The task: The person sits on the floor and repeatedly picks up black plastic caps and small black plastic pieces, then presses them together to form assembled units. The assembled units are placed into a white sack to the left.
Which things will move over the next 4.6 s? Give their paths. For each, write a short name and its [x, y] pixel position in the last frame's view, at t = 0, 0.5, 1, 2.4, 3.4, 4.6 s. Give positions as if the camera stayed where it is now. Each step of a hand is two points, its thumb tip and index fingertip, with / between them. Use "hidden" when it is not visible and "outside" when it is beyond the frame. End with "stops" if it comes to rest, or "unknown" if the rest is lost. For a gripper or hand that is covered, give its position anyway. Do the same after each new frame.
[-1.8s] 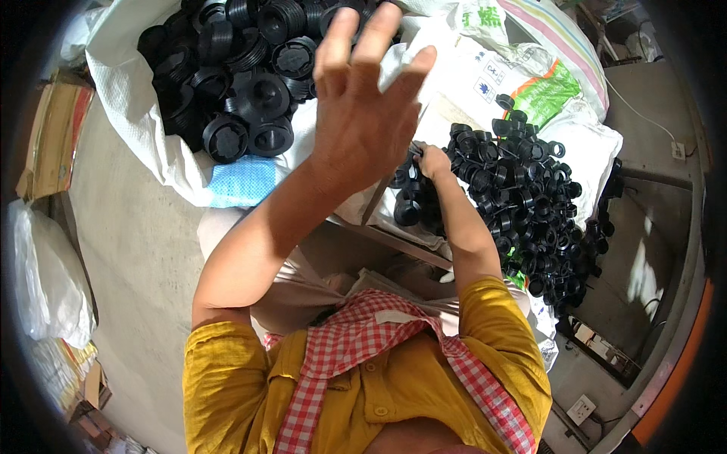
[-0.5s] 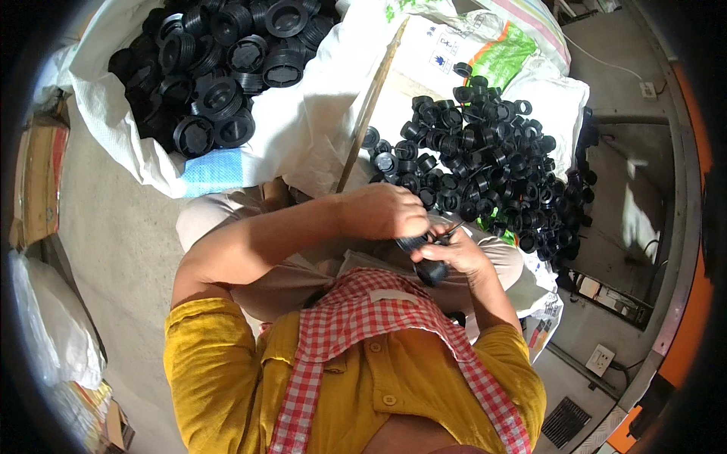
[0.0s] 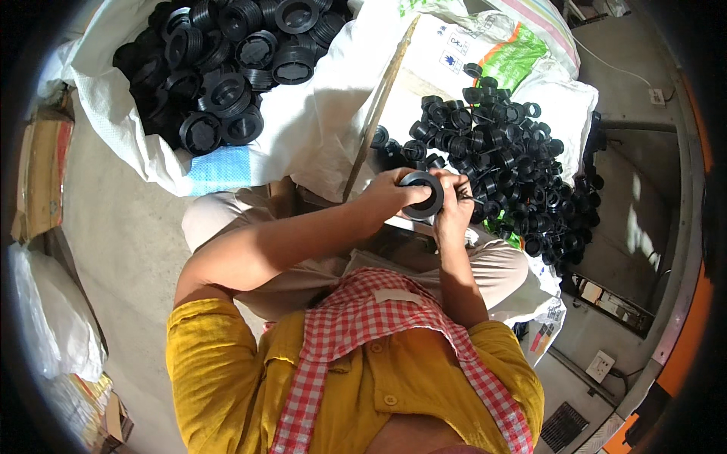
bunch of thin black plastic sprues: [463, 195] [395, 149] [463, 198] [426, 149] [444, 216] [488, 169]
black threaded plastic cap: hidden hidden [426, 171] [304, 31] hidden hidden
black threaded plastic cap: hidden hidden hidden hidden [418, 208] [402, 110]
left hand: [430, 197]/[433, 183] [337, 51]/outside [423, 183]/[427, 155] [308, 45]/outside [414, 205]/[418, 197] [396, 144]/[412, 102]
right hand: [443, 179]/[445, 182] [385, 153]/[397, 147] [445, 184]/[446, 177] [415, 148]/[423, 145] [423, 223]/[432, 217] [469, 166]/[472, 157]

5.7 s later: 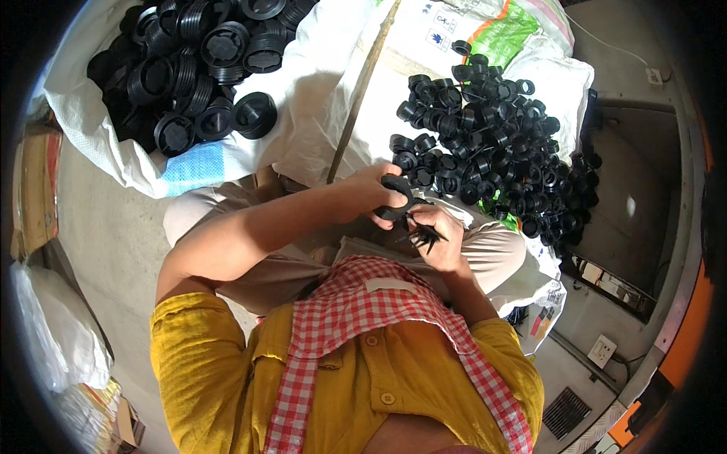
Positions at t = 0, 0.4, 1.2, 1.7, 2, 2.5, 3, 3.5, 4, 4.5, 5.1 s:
black threaded plastic cap: [393, 197] [427, 263] [379, 161] hidden hidden hidden hidden hidden hidden hidden hidden
black threaded plastic cap: hidden hidden hidden hidden hidden hidden [398, 167] [385, 188] [371, 210] [431, 203] [243, 30]
black threaded plastic cap: hidden hidden hidden hidden hidden hidden hidden [412, 149] [410, 165] [407, 182] [238, 8]
left hand: [410, 202]/[408, 191] [406, 223]/[419, 217] [367, 160]/[393, 143] [150, 15]/outside [182, 13]/outside [244, 100]/[243, 96] [388, 164]/[391, 148] [398, 184]/[401, 162] [378, 221]/[380, 211] [409, 204]/[418, 173] [309, 41]/outside
right hand: [407, 228]/[418, 220] [417, 242]/[410, 230] [508, 213]/[518, 194] [534, 306]/[545, 310] [499, 314]/[521, 312] [489, 195]/[494, 186] [406, 161]/[409, 158] [403, 191]/[411, 171] [406, 210]/[405, 206] [464, 185]/[453, 191] [418, 148]/[424, 134]

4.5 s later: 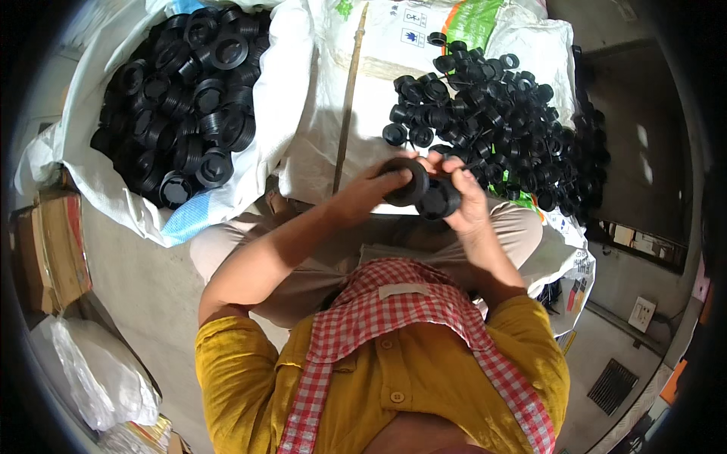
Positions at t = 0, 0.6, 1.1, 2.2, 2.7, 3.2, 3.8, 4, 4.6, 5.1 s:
bunch of thin black plastic sprues: hidden hidden hidden [454, 182] [444, 169] [435, 158] [443, 185] [435, 195] [462, 223] [435, 143]
black threaded plastic cap: [437, 197] [221, 78] hidden hidden hidden hidden hidden hidden hidden hidden
black threaded plastic cap: [403, 182] [202, 68] hidden hidden hidden hidden hidden hidden hidden hidden
black threaded plastic cap: hidden hidden [386, 143] [405, 194] [273, 82] hidden hidden hidden hidden hidden
black threaded plastic cap: hidden hidden hidden hidden [426, 169] [403, 171] [395, 175] [394, 198] [464, 265] [409, 176]
black threaded plastic cap: hidden hidden hidden hidden hidden hidden [417, 198] [408, 190] [380, 167] [400, 159]
left hand: [409, 202]/[412, 171] [271, 78]/[222, 41] [387, 154]/[385, 122] [408, 190]/[414, 173] [282, 91]/[258, 36] [395, 188]/[401, 136] [390, 188]/[407, 144] [392, 198]/[392, 183] [382, 168]/[395, 145] [399, 182]/[413, 149]
right hand: [455, 172]/[447, 181] [420, 147]/[422, 133] [421, 181]/[408, 168] [429, 165]/[422, 174] [436, 153]/[434, 145] [412, 157]/[405, 154] [417, 191]/[418, 168] [415, 196]/[422, 190] [481, 248]/[463, 244] [422, 134]/[425, 133]

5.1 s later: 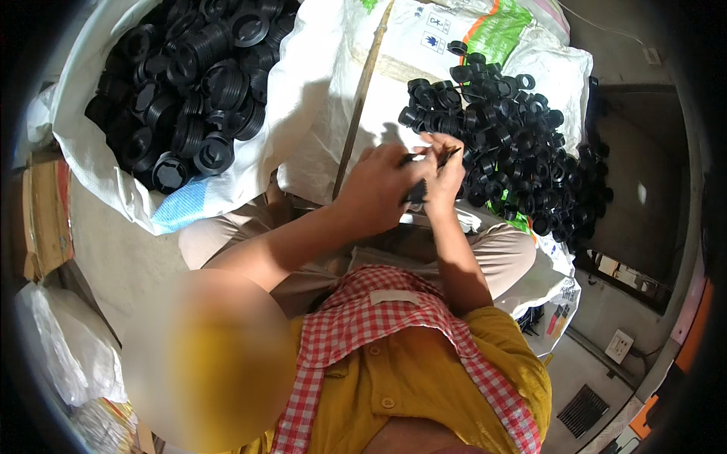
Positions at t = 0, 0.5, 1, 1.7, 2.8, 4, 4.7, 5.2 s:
bunch of thin black plastic sprues: [445, 155] hidden hidden [428, 234] hidden [436, 157] [435, 224] [434, 205]
black threaded plastic cap: hidden hidden [450, 154] [393, 224] [444, 236] hidden hidden hidden
black threaded plastic cap: hidden hidden hidden hidden hidden [426, 134] [389, 213] [415, 212]
black threaded plastic cap: hidden hidden hidden hidden hidden hidden [428, 190] [406, 198]
left hand: [407, 194]/[427, 162] [351, 96]/[344, 47] [409, 157]/[400, 153] [394, 230]/[409, 200] [423, 194]/[427, 180] [404, 153]/[385, 128] [413, 201]/[416, 212] [402, 191]/[408, 184]
right hand: [433, 145]/[437, 143] [436, 131]/[459, 132] [453, 168]/[450, 183] [412, 233]/[417, 224] [468, 211]/[466, 213] [417, 151]/[426, 148] [425, 225]/[415, 203] [418, 214]/[426, 211]

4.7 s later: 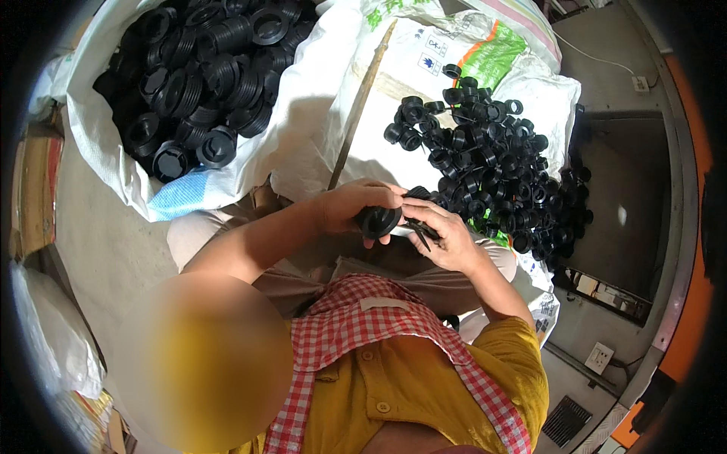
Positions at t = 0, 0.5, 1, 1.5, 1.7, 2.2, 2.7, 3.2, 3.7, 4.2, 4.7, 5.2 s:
bunch of thin black plastic sprues: [421, 232] [421, 214] [457, 187] [453, 144] [461, 126] [458, 153] [452, 193] [421, 229] [440, 194] [452, 169] [415, 137] [429, 211]
black threaded plastic cap: [379, 218] [403, 219] [425, 220] [396, 179] [265, 53] hidden hidden hidden hidden hidden hidden hidden
black threaded plastic cap: [417, 199] [396, 205] [411, 205] [385, 142] [253, 47] hidden hidden hidden hidden hidden hidden hidden
black threaded plastic cap: hidden hidden hidden hidden hidden [482, 148] [388, 180] [385, 218] [428, 223] [403, 181] hidden hidden
black threaded plastic cap: hidden hidden hidden hidden hidden hidden [416, 179] [412, 182] [406, 187] [400, 145] hidden hidden
left hand: [403, 207]/[404, 219] [391, 199]/[398, 192] [408, 188]/[422, 187] [384, 175]/[409, 152] [272, 62]/[252, 9] [291, 45]/[251, 5] [407, 197]/[396, 182] [390, 228]/[390, 212] [407, 179]/[416, 168] [394, 177]/[411, 149] [364, 120]/[373, 81] [394, 214]/[397, 195]
right hand: [412, 232]/[405, 210] [406, 222]/[413, 220] [458, 195]/[446, 199] [438, 136]/[444, 134] [447, 125]/[463, 130] [485, 152]/[479, 165] [436, 187]/[435, 186] [405, 237]/[410, 229] [459, 201]/[443, 206] [437, 158]/[439, 152] [407, 138]/[411, 140] [405, 211]/[411, 198]

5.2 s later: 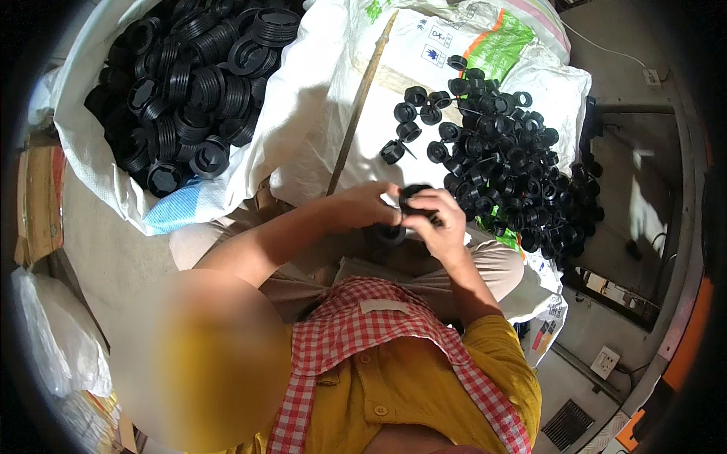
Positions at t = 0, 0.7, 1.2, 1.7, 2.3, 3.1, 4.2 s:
bunch of thin black plastic sprues: [433, 217] [424, 216] [453, 195] [421, 156] [415, 196] [412, 253] [452, 211]
black threaded plastic cap: [389, 227] [416, 247] [413, 215] [262, 76] hidden hidden hidden
black threaded plastic cap: [416, 200] [387, 224] [405, 204] [260, 59] hidden hidden hidden
black threaded plastic cap: [392, 151] [392, 151] [392, 151] [392, 151] [392, 178] [387, 232] [414, 209]
black threaded plastic cap: [408, 131] [408, 131] [408, 131] [408, 131] [402, 135] hidden [402, 197]
left hand: [396, 221]/[400, 199] [392, 214]/[396, 208] [410, 196]/[420, 189] [295, 80]/[277, 28] [411, 187]/[401, 162] [376, 235]/[376, 218] [408, 189]/[416, 188]
right hand: [407, 217]/[414, 203] [403, 237]/[406, 230] [434, 186]/[434, 188] [407, 149]/[409, 154] [385, 188]/[390, 191] [405, 248]/[416, 239] [429, 197]/[433, 177]

